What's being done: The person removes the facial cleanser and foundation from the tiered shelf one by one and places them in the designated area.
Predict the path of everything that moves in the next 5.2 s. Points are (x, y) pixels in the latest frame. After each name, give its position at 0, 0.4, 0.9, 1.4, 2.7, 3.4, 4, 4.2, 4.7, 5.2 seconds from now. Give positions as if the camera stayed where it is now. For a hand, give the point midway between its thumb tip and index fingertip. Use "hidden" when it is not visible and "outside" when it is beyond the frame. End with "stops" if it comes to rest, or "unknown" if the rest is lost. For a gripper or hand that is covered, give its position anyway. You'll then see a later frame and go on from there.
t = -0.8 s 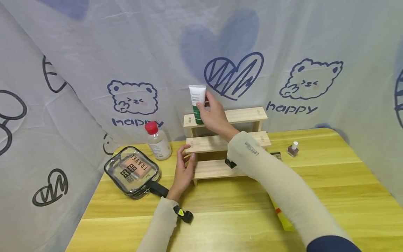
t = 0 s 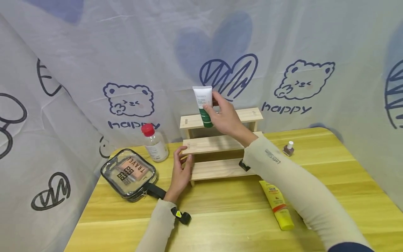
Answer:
white and green facial cleanser tube: (205, 106) (215, 109) (227, 117) (244, 126) (280, 148) (300, 162) (312, 180) (313, 185) (311, 194) (313, 201)
right hand: (202, 102) (212, 105) (223, 112) (240, 119) (274, 139) (292, 152) (303, 169) (304, 172) (305, 180) (306, 183)

